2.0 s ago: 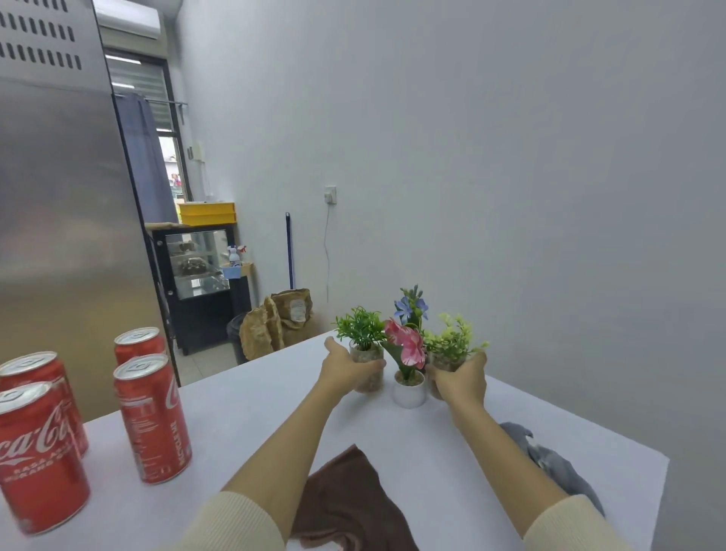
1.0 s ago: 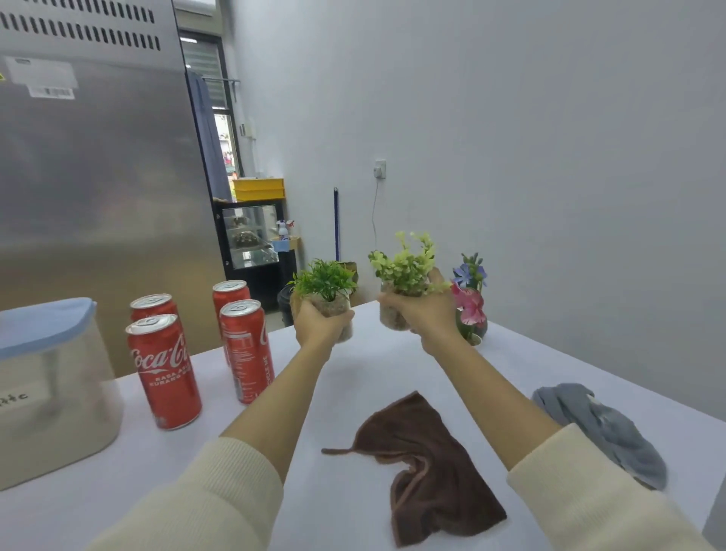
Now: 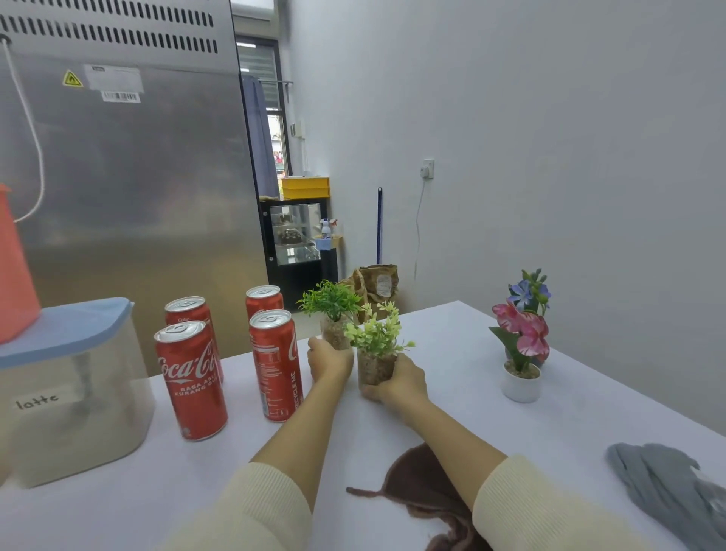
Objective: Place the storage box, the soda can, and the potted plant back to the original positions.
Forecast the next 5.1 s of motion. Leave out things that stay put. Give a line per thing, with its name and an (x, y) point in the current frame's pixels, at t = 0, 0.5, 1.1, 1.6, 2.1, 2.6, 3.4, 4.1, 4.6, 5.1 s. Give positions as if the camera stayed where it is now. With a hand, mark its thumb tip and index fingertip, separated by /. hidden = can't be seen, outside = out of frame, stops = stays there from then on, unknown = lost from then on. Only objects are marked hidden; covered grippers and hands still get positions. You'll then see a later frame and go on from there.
light green potted plant: (377, 353) (358, 346) stops
pink flower in white pot: (523, 352) (523, 352) (523, 352) (523, 352) (523, 352) (523, 352) (523, 352) (523, 352) (520, 344) (575, 347)
brown rag: (433, 498) (433, 498) (465, 507) (529, 477) (570, 405) (572, 432) (447, 462) (456, 500) stops
grey rag: (672, 492) (672, 492) (672, 492) (688, 466) (703, 454) (705, 455) (693, 482) stops
left hand: (347, 351)/(322, 345) (347, 381)/(336, 363) (502, 487)/(452, 448) (580, 482)/(555, 433) (609, 403)/(576, 378) (625, 434)/(603, 402) (493, 479)/(464, 435) (490, 408)/(476, 385) (464, 362)/(466, 340) (542, 349)/(527, 338)
right hand: (360, 385)/(384, 363) (361, 382)/(381, 374) (601, 464)/(597, 431) (666, 467)/(659, 433) (687, 451)/(694, 418) (691, 455)/(700, 416) (616, 419)/(643, 374) (539, 391)/(558, 379) (497, 370)/(528, 349) (553, 367)/(565, 367)

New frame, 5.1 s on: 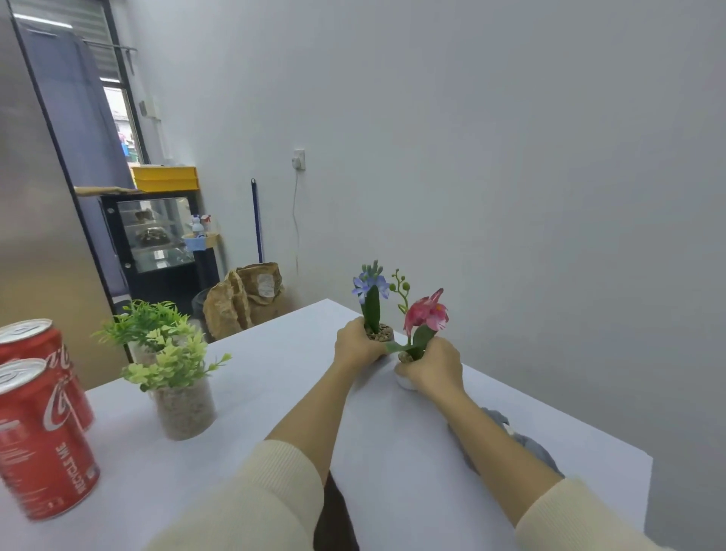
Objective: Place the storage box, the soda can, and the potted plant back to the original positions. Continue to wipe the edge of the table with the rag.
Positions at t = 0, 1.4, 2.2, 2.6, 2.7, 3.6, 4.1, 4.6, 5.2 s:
pink flower in white pot: (420, 339) (276, 344) stops
blue flower in dark pot: (373, 308) (235, 321) stops
brown rag: (336, 520) (336, 520) (335, 519) (273, 458) (277, 448) (371, 464) (497, 493) (476, 503) (362, 369)
grey rag: (516, 446) (516, 446) (516, 446) (516, 446) (516, 446) (505, 443) (589, 414) (582, 419) (505, 385)
left hand: (395, 343)/(382, 333) (266, 373)/(246, 365) (332, 528)/(288, 480) (255, 443)/(238, 418) (267, 421)/(252, 406) (418, 451)/(401, 407) (566, 493)/(563, 450) (528, 491)/(536, 450) (372, 344)/(364, 334)
right hand: (404, 361)/(413, 359) (263, 371)/(287, 347) (356, 458)/(355, 417) (354, 460)/(360, 431) (352, 455)/(359, 428) (508, 483)/(512, 450) (588, 408)/(607, 417) (583, 414)/(607, 425) (495, 391)/(511, 377)

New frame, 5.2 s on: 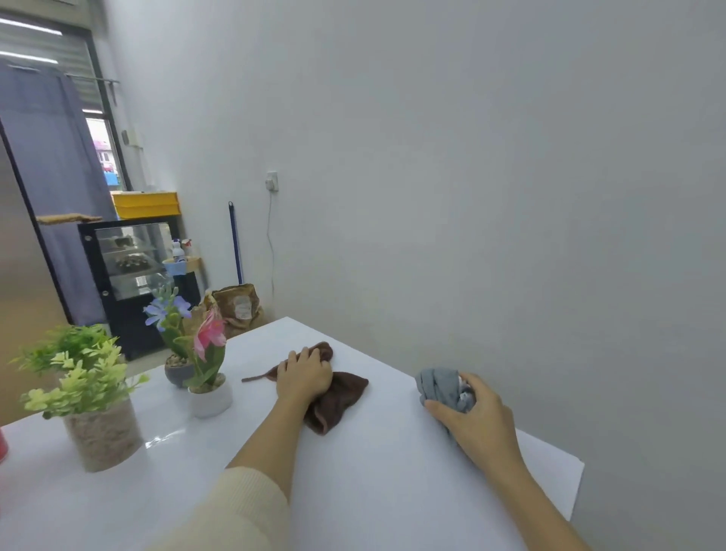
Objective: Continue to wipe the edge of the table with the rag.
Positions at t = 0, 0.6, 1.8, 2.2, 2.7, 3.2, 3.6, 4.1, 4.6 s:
brown rag: (321, 387) (347, 412) (289, 382) (281, 361) (326, 387) (413, 433) (434, 459) (452, 439) (446, 478)
grey rag: (450, 395) (442, 403) (375, 401) (373, 400) (394, 419) (524, 425) (610, 432) (609, 458) (531, 435)
left hand: (320, 360)/(316, 350) (357, 386)/(365, 368) (302, 363)/(286, 355) (297, 345)/(282, 339) (346, 372)/(338, 357) (449, 429)/(439, 401) (469, 459)/(464, 428) (499, 441)/(490, 412) (485, 494)/(493, 470)
right hand: (428, 401)/(443, 386) (429, 413)/(439, 390) (360, 404)/(368, 377) (355, 397)/(373, 358) (384, 419)/(387, 394) (497, 399)/(517, 401) (579, 399)/(604, 395) (576, 421)/(598, 417) (503, 398)/(524, 396)

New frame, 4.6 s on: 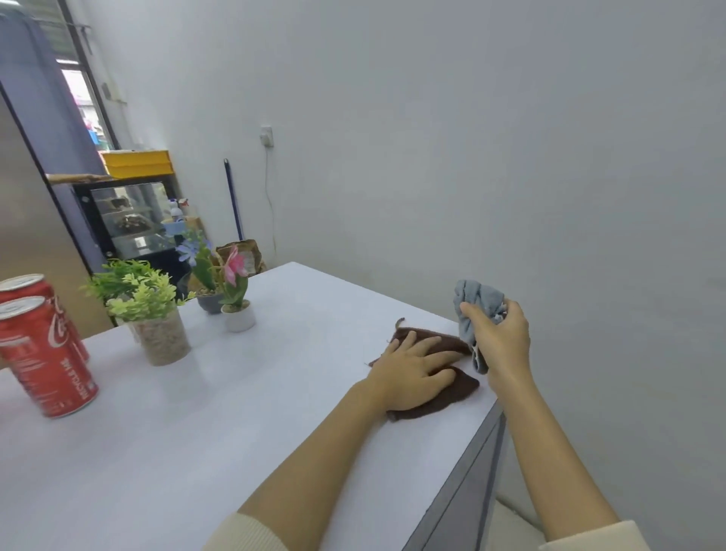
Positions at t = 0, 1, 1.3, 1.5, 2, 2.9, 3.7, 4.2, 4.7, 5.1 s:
brown rag: (427, 373) (273, 377) (217, 441) (152, 503) (144, 535) outside outside (9, 447) outside outside
grey rag: (480, 318) (452, 357) (396, 388) stops
left hand: (450, 367)/(458, 357) (304, 360)/(289, 339) (257, 413)/(212, 374) (207, 475)/(157, 433) (33, 530)/(3, 518) outside outside outside outside outside
right hand: (465, 300)/(481, 299) (399, 338)/(421, 302) (266, 349)/(274, 318) (209, 380)/(221, 354) (113, 465)/(130, 444) (47, 272)/(50, 228) (5, 68)/outside outside/(16, 95) (47, 445)/(22, 421) (90, 461)/(95, 442)

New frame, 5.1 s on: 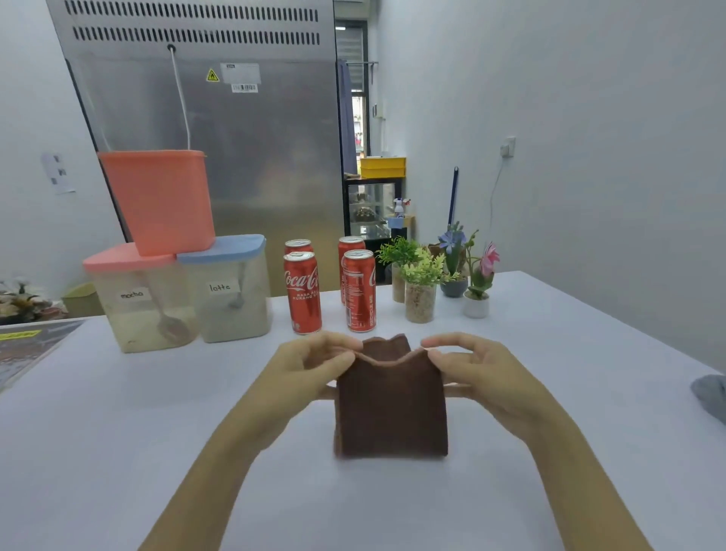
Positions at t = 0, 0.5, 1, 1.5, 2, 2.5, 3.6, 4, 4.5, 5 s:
brown rag: (391, 403) (387, 403) (385, 403) (385, 404) (397, 407) (384, 391) (385, 377) (352, 469) (334, 469) (297, 514)
left hand: (351, 354)/(363, 347) (364, 415)/(355, 342) (368, 432)/(368, 337) (369, 458)/(381, 432) (354, 371)/(374, 379) (405, 382)/(393, 361) (423, 371)/(405, 344) (403, 478)/(379, 420) (184, 392)/(195, 378) (173, 419)/(187, 404)
right hand: (425, 359)/(419, 351) (423, 397)/(423, 346) (415, 453)/(422, 423) (425, 445)/(423, 446) (429, 362)/(425, 360) (439, 336)/(431, 328) (456, 335)/(448, 321) (435, 328)/(425, 315) (281, 468)/(302, 415) (226, 505)/(257, 444)

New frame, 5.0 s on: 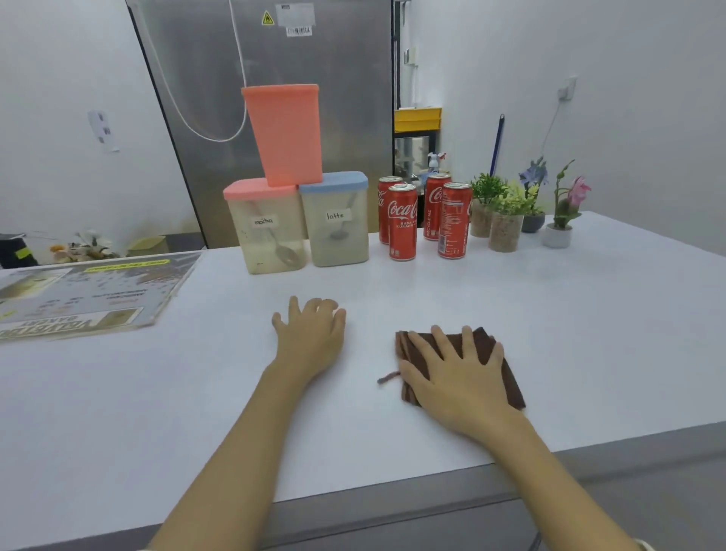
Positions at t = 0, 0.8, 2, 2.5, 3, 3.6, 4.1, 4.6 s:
brown rag: (457, 370) (429, 415) (662, 334) (613, 315) (630, 303) (649, 294) outside outside
left hand: (335, 310)/(334, 304) (341, 318)/(339, 317) (508, 286)/(501, 286) (582, 263)/(577, 273) (670, 302)/(645, 278) (696, 292)/(667, 268) outside outside
right hand: (404, 361)/(408, 327) (399, 413)/(383, 371) (639, 324)/(625, 308) (620, 288)/(592, 282) outside outside outside outside

